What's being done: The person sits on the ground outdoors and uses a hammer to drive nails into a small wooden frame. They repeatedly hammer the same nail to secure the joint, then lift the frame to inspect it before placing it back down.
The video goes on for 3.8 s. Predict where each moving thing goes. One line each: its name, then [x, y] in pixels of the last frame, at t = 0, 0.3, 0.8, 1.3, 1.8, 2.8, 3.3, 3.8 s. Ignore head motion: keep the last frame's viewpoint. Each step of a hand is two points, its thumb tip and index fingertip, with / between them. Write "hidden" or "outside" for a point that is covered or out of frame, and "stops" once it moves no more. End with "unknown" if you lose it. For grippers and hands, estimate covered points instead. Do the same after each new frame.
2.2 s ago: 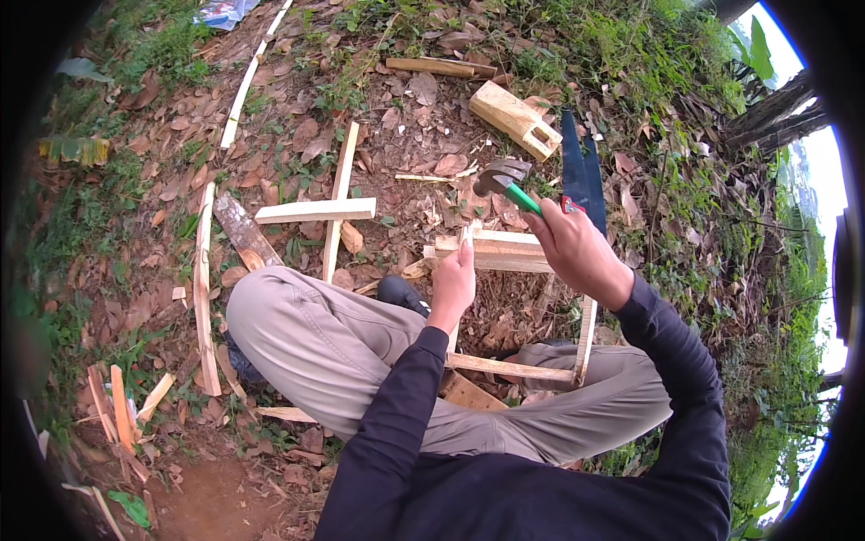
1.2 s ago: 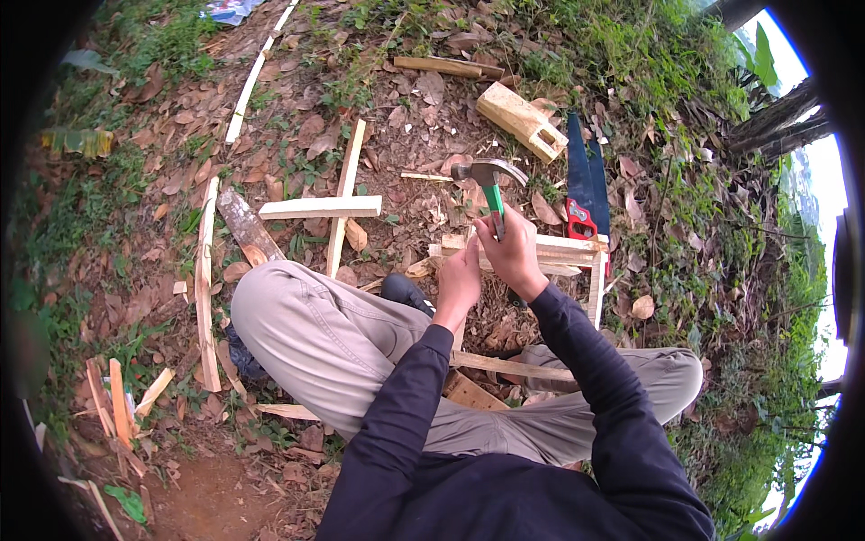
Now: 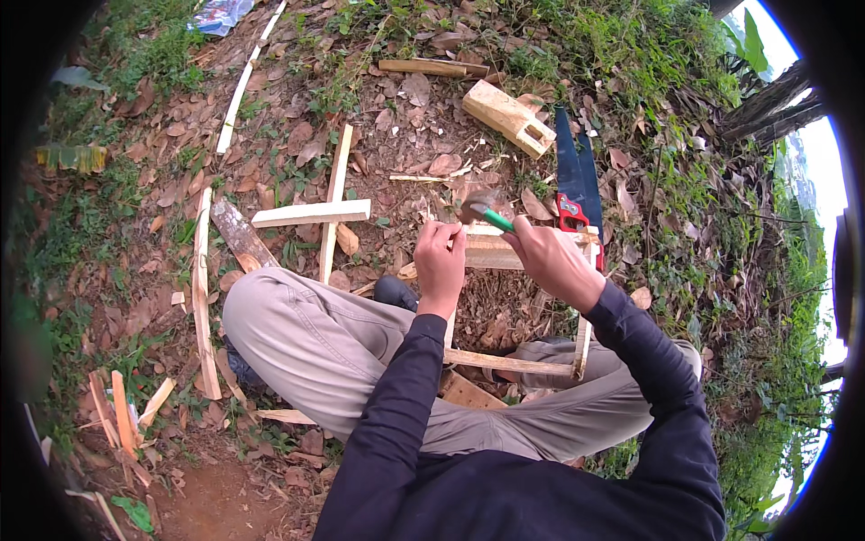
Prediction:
green-handled claw hammer: [496, 219] [496, 208] [508, 201] [507, 205] [498, 226] [510, 198] [503, 217] [517, 214]
left hand: [461, 230]/[457, 226] [461, 230]/[457, 227] [463, 227]/[457, 224] [461, 230]/[455, 225] [458, 235]/[454, 229] [465, 232]/[459, 228] [465, 232]/[456, 225] [444, 228]/[458, 248]
right hand: [510, 238]/[525, 235] [506, 228]/[523, 228] [503, 223]/[519, 218] [496, 230]/[518, 227] [511, 243]/[525, 237] [500, 221]/[520, 223] [492, 242]/[507, 238] [502, 234]/[519, 233]

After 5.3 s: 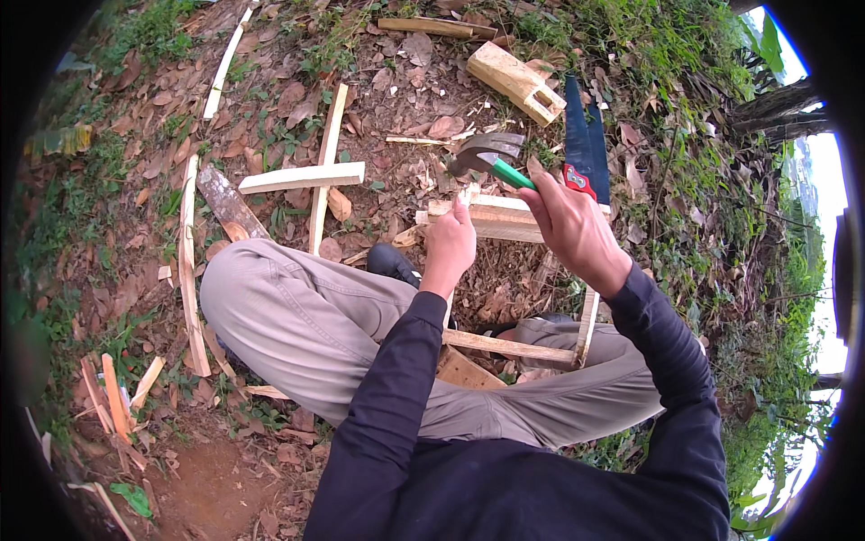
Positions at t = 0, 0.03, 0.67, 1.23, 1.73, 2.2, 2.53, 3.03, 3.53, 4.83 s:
green-handled claw hammer: [508, 173] [503, 177] [526, 140] [507, 151] [535, 166] [521, 184] [507, 129] [490, 174] [497, 152] [522, 165]
left hand: [458, 198]/[462, 217] [458, 198]/[462, 217] [458, 198]/[461, 214] [458, 196]/[462, 212] [454, 200]/[466, 221] [459, 212]/[461, 234] [459, 209]/[461, 228] [462, 213]/[465, 234] stops
right hand: [520, 200]/[541, 201] [518, 200]/[540, 202] [540, 163]/[559, 175] [522, 171]/[540, 180] [542, 197]/[548, 186] [541, 216]/[551, 211] [529, 175]/[549, 180] [514, 175]/[537, 179] [532, 188]/[542, 186] [554, 212]/[560, 198]

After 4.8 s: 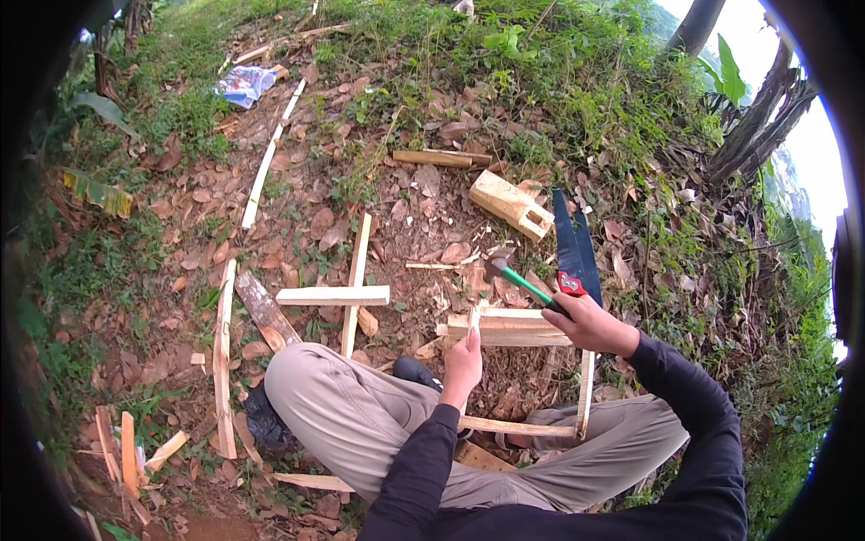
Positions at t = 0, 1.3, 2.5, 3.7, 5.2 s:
green-handled claw hammer: [522, 281] [501, 259] [469, 244] [504, 255] [503, 271]
left hand: [476, 329]/[479, 340] [472, 327]/[476, 342] [474, 323]/[477, 347] [451, 320]/[456, 352] [475, 327]/[475, 337]
right hand: [549, 316]/[553, 303] [530, 293]/[545, 294] [463, 293]/[483, 288] [498, 295]/[504, 292] [527, 274]/[547, 279]

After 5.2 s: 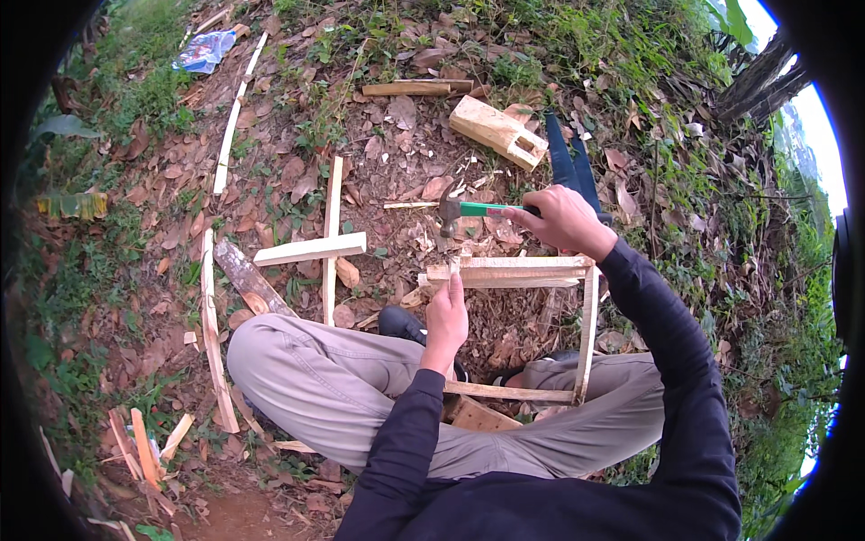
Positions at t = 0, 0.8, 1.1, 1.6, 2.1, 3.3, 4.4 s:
green-handled claw hammer: [480, 210] [472, 242] [466, 244] [490, 250] [487, 220] [427, 202] [493, 215]
left hand: [456, 275]/[459, 283] [459, 266]/[461, 286] [456, 261]/[460, 284] [460, 264]/[460, 289] [459, 268]/[464, 282] [469, 263]/[472, 277] [468, 263]/[470, 275]
right hand: [509, 213]/[533, 217] [501, 253]/[524, 264] [496, 263]/[507, 261] [507, 270]/[522, 281] [524, 251]/[529, 238] [462, 198]/[492, 194] [520, 198]/[543, 189]

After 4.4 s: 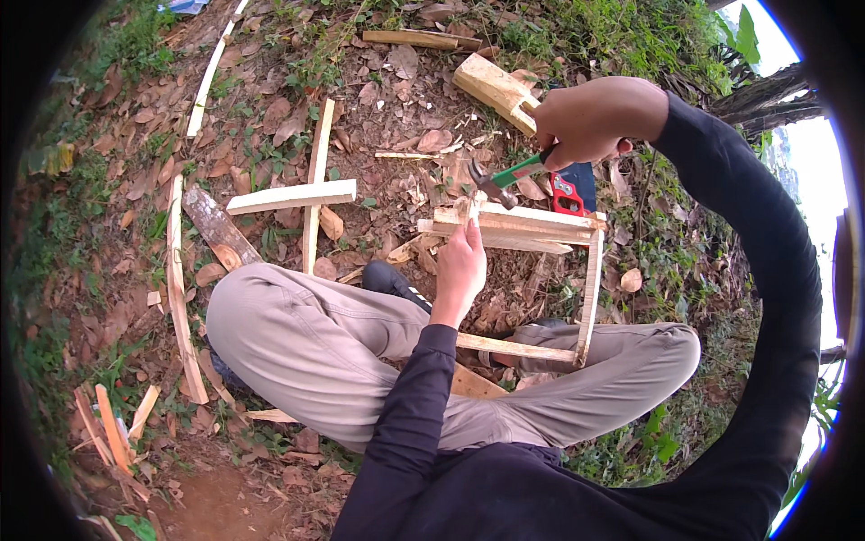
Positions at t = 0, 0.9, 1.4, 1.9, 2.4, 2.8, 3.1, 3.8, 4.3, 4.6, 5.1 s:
green-handled claw hammer: [516, 172] [485, 139] [427, 107] [462, 155] [482, 180] [513, 142] [504, 146] [497, 151] [490, 157] [489, 157] [521, 187]
left hand: [471, 221]/[468, 234] [472, 220]/[470, 233] [469, 219]/[468, 231] [470, 219]/[467, 233] [472, 220]/[468, 235] [460, 221]/[465, 246] [445, 217]/[452, 248] [455, 218]/[452, 236] [447, 220]/[452, 245] [446, 221]/[449, 248] [455, 222]/[459, 241]
right hand: [549, 158]/[570, 154] [537, 145]/[548, 144] [495, 123]/[510, 119] [525, 160]/[530, 151] [532, 183]/[547, 175] [506, 190]/[526, 199] [495, 196]/[515, 193] [490, 200]/[510, 193] [492, 204]/[506, 193] [491, 204]/[505, 194] [543, 231]/[552, 231]

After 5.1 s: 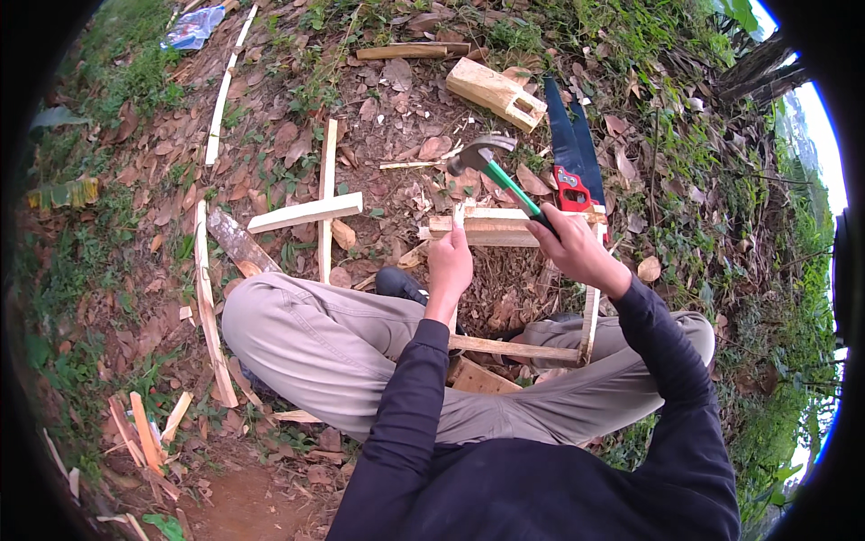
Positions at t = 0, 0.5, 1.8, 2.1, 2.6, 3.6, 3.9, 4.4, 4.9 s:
green-handled claw hammer: [506, 183] [507, 206] [437, 144] [433, 146] [431, 146] [517, 188] [514, 180] [507, 195] [506, 199]
left hand: [453, 223]/[462, 242] [454, 223]/[458, 248] [456, 222]/[461, 242] [457, 219]/[445, 211] [457, 213]/[456, 207] stops
right hand: [531, 224]/[542, 223] [545, 237]/[563, 235] [456, 196]/[469, 188] [458, 195]/[465, 185] [458, 194]/[463, 181] [547, 224]/[570, 228] [543, 222]/[565, 225] [540, 224]/[560, 228] [537, 227]/[558, 230]

